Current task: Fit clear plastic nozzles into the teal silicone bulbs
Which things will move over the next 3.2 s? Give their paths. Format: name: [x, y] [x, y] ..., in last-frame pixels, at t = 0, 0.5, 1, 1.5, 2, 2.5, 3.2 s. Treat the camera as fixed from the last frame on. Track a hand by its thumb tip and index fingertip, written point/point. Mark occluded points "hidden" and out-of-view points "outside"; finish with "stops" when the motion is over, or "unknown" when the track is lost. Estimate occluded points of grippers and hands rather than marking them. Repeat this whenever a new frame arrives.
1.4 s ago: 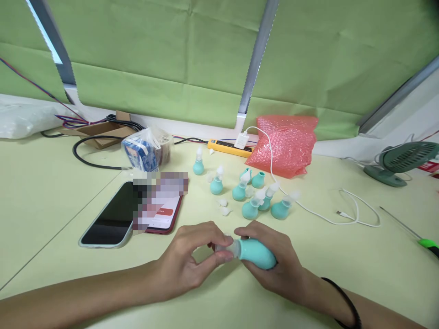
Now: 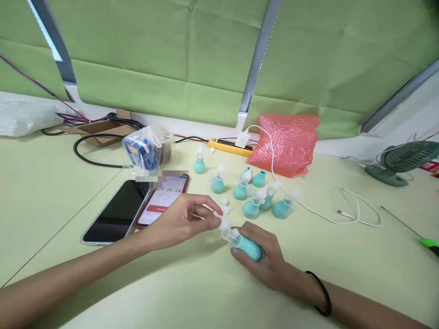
teal silicone bulb: [249, 248] [251, 250] [253, 253] [254, 249] [252, 255] stops
clear plastic nozzle: [232, 237] [233, 237] [234, 239] [236, 236] [233, 243] stops
white silicone nozzle tip: [222, 221] [222, 230] [223, 233] [226, 230] [222, 236] [222, 241] [221, 241]
left hand: [224, 221]/[221, 219] [221, 230]/[216, 232] [223, 233]/[217, 235] [230, 232]/[222, 234] [222, 242]/[227, 239] [221, 246]/[232, 243] [226, 253]/[232, 249]
right hand: [235, 249]/[232, 243] [235, 250]/[235, 245] [237, 251]/[234, 242] [237, 247]/[237, 245] [236, 254]/[233, 248] [234, 258]/[232, 250] [233, 258]/[230, 246]

